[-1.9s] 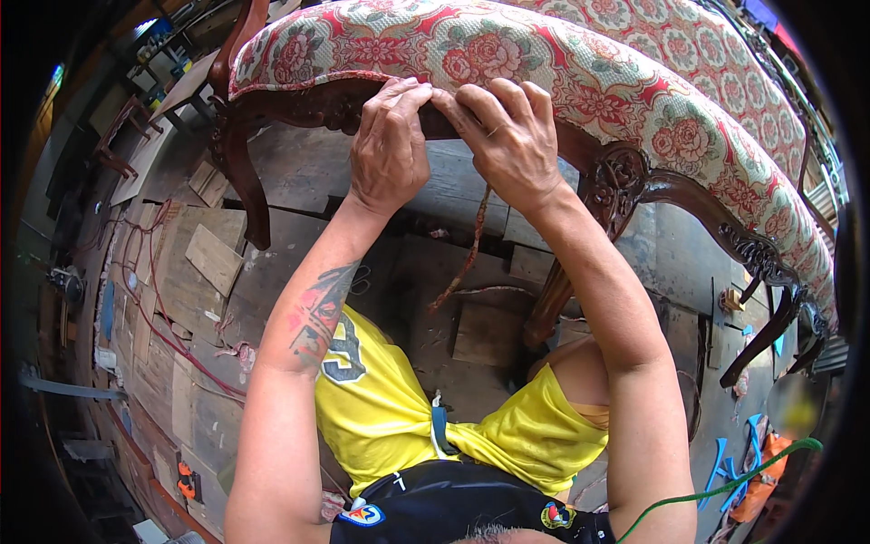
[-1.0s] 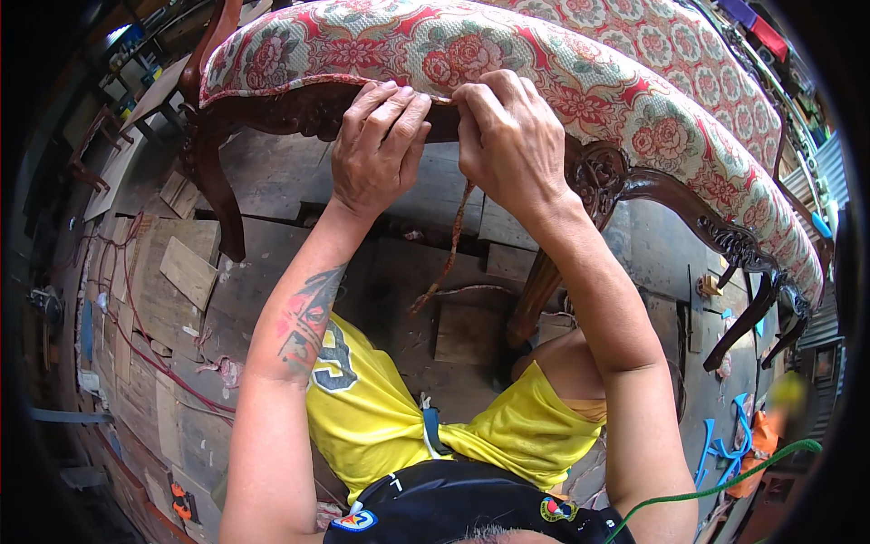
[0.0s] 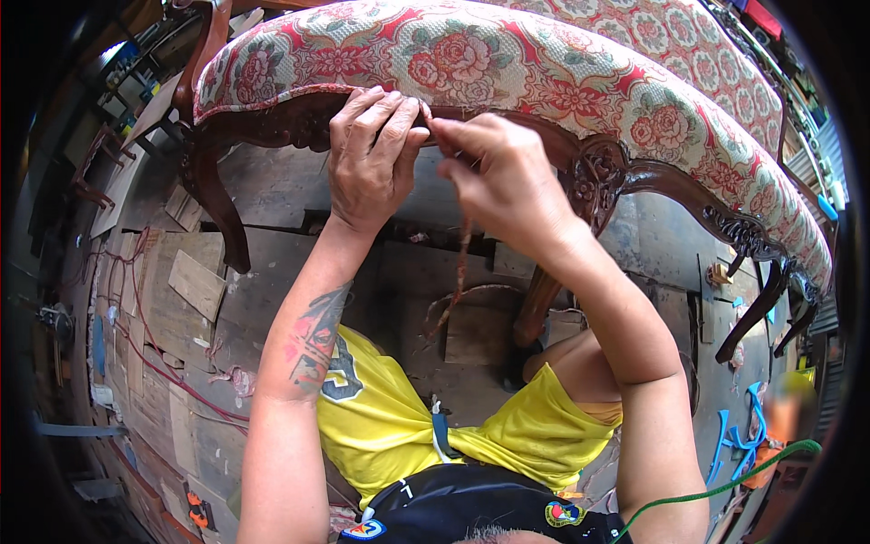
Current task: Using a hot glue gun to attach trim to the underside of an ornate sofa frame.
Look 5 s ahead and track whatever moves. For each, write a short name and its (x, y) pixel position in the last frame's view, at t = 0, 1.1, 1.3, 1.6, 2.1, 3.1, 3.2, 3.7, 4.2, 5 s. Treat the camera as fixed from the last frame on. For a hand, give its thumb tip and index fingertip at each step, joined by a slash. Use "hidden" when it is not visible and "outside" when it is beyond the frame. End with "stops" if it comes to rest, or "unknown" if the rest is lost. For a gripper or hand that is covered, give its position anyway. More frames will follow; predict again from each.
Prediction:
yellow hot glue gun: hidden hidden (557, 502) (557, 502) (550, 505) (724, 299) (703, 244) (553, 147) (524, 169) (519, 170)
red floral fabric trim cord: (458, 184) (425, 194) (417, 226) (413, 226) (406, 227) (426, 202) (424, 202) (423, 204) (422, 206) hidden
left hand: (423, 128)/(416, 102) (408, 123)/(411, 103) (386, 112)/(385, 95) unknown
right hand: (446, 163)/(436, 131) (648, 336)/(620, 335) (642, 372)/(632, 365) (631, 468)/(626, 467) (535, 503)/(537, 507) (690, 337)/(685, 306) (682, 300)/(660, 254) (559, 181)/(519, 173) (519, 195)/(496, 183) (516, 195)/(493, 188)

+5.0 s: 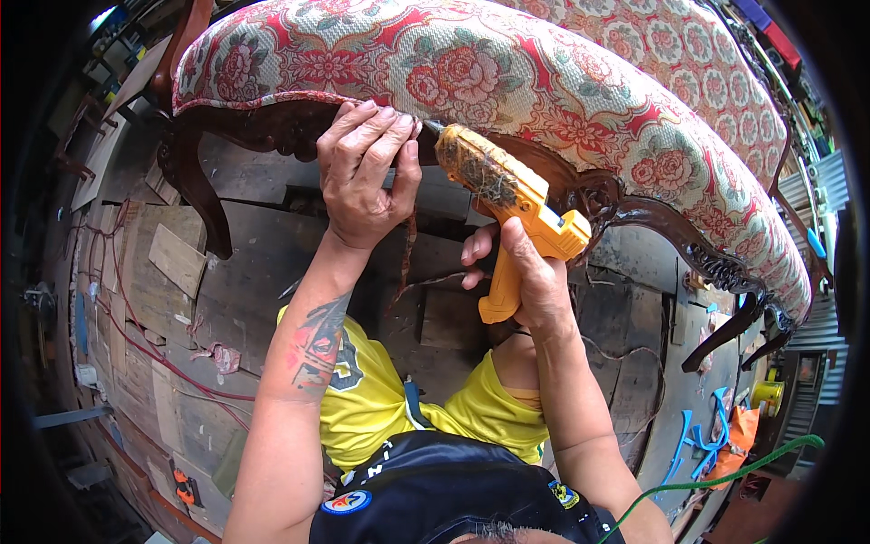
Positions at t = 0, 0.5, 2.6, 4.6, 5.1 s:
right hand: (506, 222)/(483, 206) (490, 224)/(475, 208) (483, 229)/(471, 213) stops

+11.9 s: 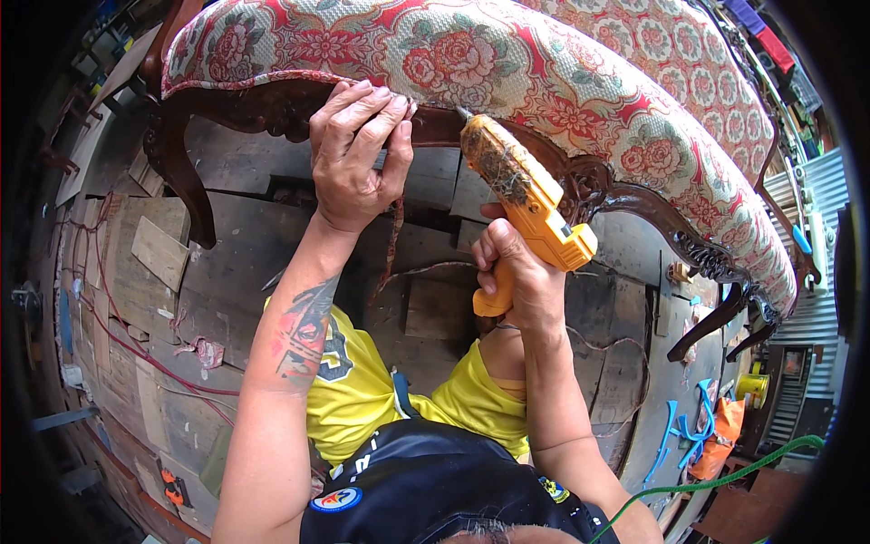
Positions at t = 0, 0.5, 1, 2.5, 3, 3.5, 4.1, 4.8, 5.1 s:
yellow hot glue gun: (525, 200) (525, 201) (533, 203) (565, 456) (518, 455) (506, 468) hidden hidden hidden
red floral fabric trim cord: hidden hidden (397, 213) hidden hidden hidden (402, 203) (445, 102) (446, 96)
right hand: (492, 223)/(485, 208) (492, 225)/(485, 209) (504, 223)/(495, 205) (547, 463)/(568, 454) (495, 475)/(529, 459) (530, 437)/(548, 440) (405, 165)/(387, 161) (480, 116)/(474, 99) (494, 109)/(479, 88)

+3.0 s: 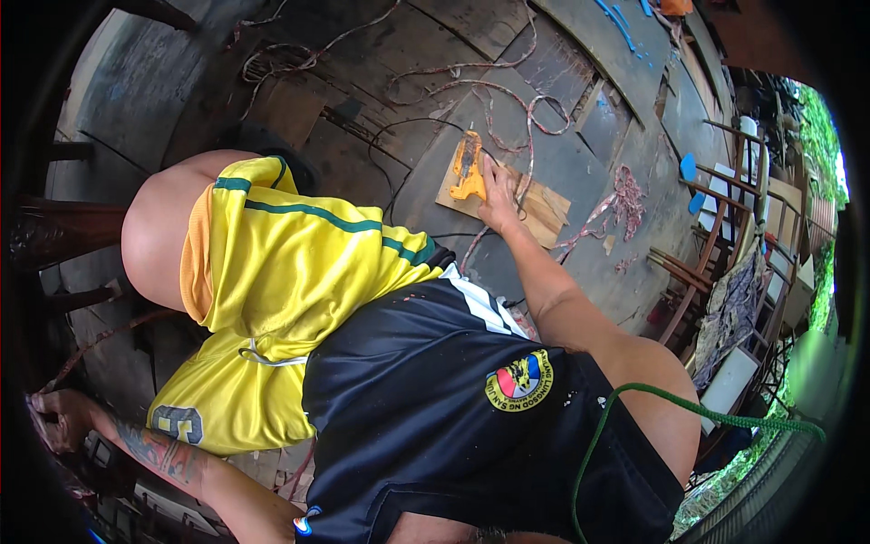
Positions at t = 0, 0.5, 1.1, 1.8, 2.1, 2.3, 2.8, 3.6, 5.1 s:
yellow hot glue gun: (469, 170) (477, 194) hidden hidden hidden hidden hidden hidden hidden
right hand: (487, 203)/(490, 156) (452, 146)/(474, 123) (50, 370)/(57, 365) unknown

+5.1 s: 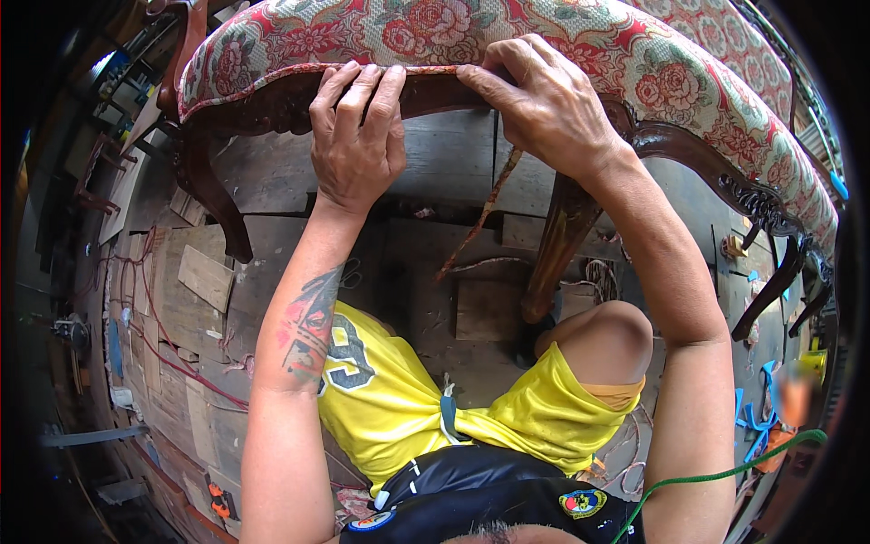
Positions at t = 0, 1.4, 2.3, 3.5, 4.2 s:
red floral fabric trim cord: (435, 69) (442, 70) (448, 69) stops
left hand: (390, 100)/(402, 71) (414, 107)/(430, 71) (443, 111)/(439, 71) (449, 111)/(448, 72) (453, 113)/(452, 74)

